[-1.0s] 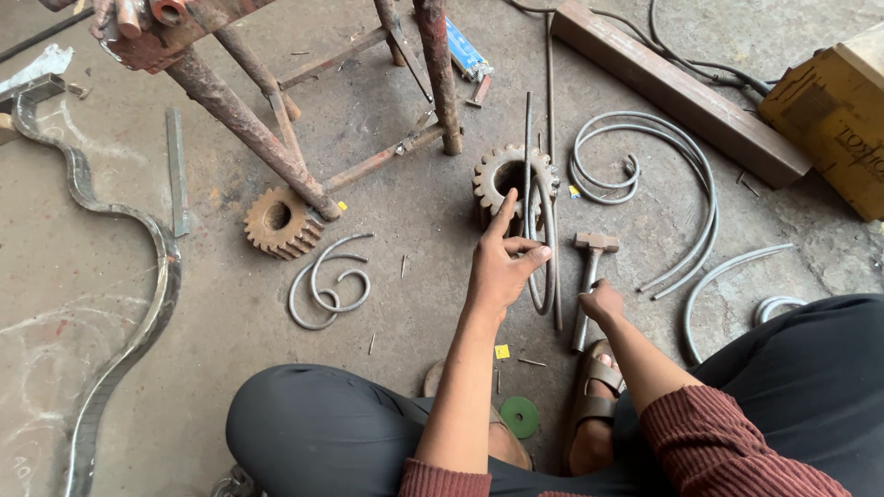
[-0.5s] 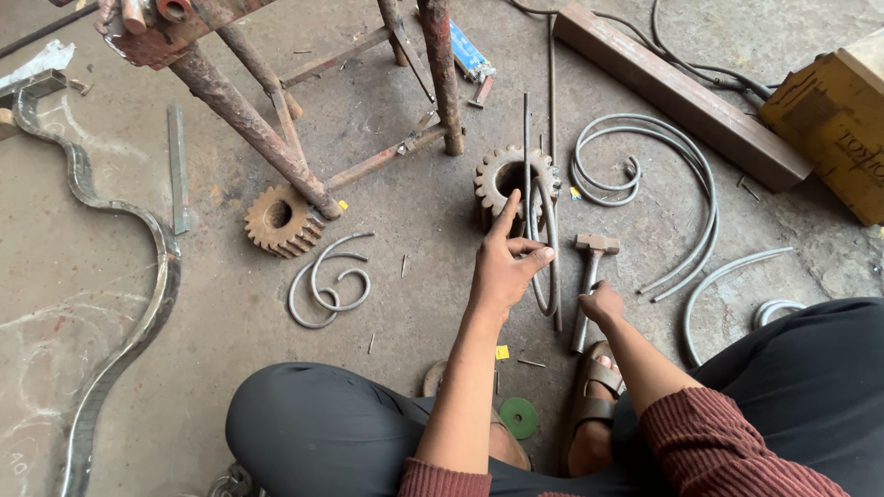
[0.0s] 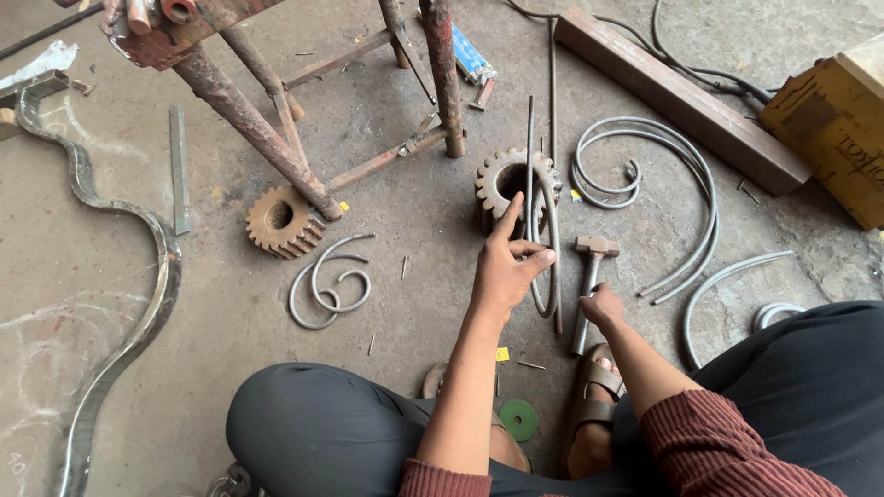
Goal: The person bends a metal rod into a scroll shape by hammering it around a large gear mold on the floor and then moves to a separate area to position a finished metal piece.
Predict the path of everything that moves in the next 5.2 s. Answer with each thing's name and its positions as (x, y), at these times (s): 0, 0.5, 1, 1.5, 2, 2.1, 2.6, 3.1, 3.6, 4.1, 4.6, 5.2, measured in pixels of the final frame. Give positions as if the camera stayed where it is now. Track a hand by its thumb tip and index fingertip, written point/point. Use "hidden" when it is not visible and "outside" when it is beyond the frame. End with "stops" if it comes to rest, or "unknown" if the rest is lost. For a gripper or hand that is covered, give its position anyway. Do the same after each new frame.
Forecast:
large scroll-shaped steel rod: (536, 224) (539, 226) (525, 204) (533, 191) (537, 193) (533, 194) (528, 193) (523, 196) (512, 192) (499, 196) (492, 191) (481, 188)
metal-handled hammer: (590, 279) (595, 288) (595, 288) (595, 288) (597, 287) (594, 291) (585, 179) (560, 199) (546, 210) (585, 169) (569, 147) (545, 195)
left hand: (556, 258)/(519, 193) (560, 267)/(540, 216) (533, 279)/(538, 268) (476, 287)/(490, 288) (465, 261)/(483, 275) (463, 257)/(480, 273) (462, 251)/(480, 260) (457, 254)/(474, 261) (449, 257)/(468, 264) (437, 266)/(457, 271) (428, 271)/(446, 274) (417, 278)/(438, 280)
right hand: (585, 299)/(598, 289) (577, 251)/(581, 254) (563, 204)/(552, 200) (549, 266)/(549, 257) (585, 314)/(596, 310) (588, 310)/(589, 318) (581, 223)/(579, 233) (561, 229)/(564, 255) (551, 235)/(566, 243) (571, 218)/(576, 220) (576, 211)/(585, 225) (550, 240)/(565, 249)

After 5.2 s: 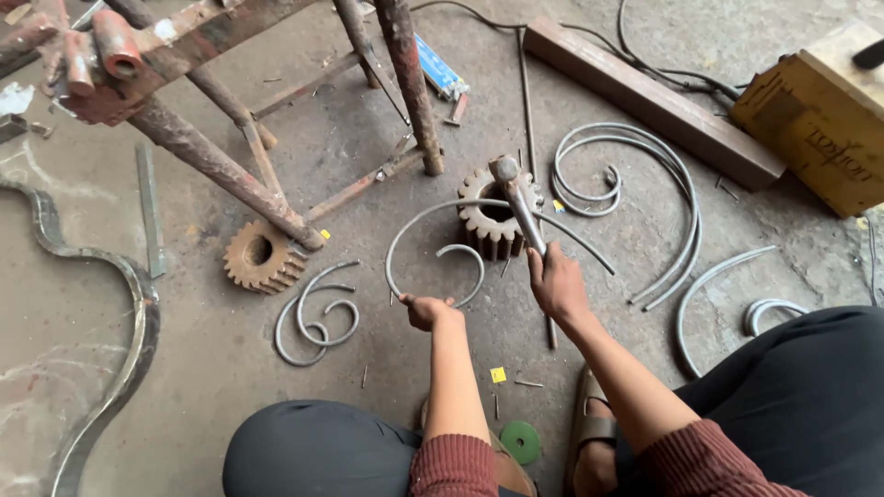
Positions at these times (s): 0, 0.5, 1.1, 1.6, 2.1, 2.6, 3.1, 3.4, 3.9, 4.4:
large scroll-shaped steel rod: (459, 203) (466, 202) (475, 214) stops
metal-handled hammer: (522, 214) (532, 262) (497, 334) (501, 332) (502, 335) (510, 343) (480, 325) (484, 325) (520, 349) (519, 349)
left hand: (400, 299)/(422, 298) (416, 272)/(437, 270) (408, 260)/(427, 249) (398, 272)/(419, 264) (407, 272)/(427, 265) (445, 263)/(453, 249) (480, 261)/(485, 248) (482, 266)/(482, 251) (455, 264)/(456, 252) (453, 259)/(455, 252)
right hand: (531, 254)/(546, 261) (523, 304)/(536, 316) (513, 367)/(522, 367) (524, 367)/(529, 365) (524, 370)/(531, 368) (523, 371)/(531, 369) (507, 371)/(532, 374) (510, 371)/(530, 373) (526, 372)/(534, 371) (525, 371)/(533, 369)

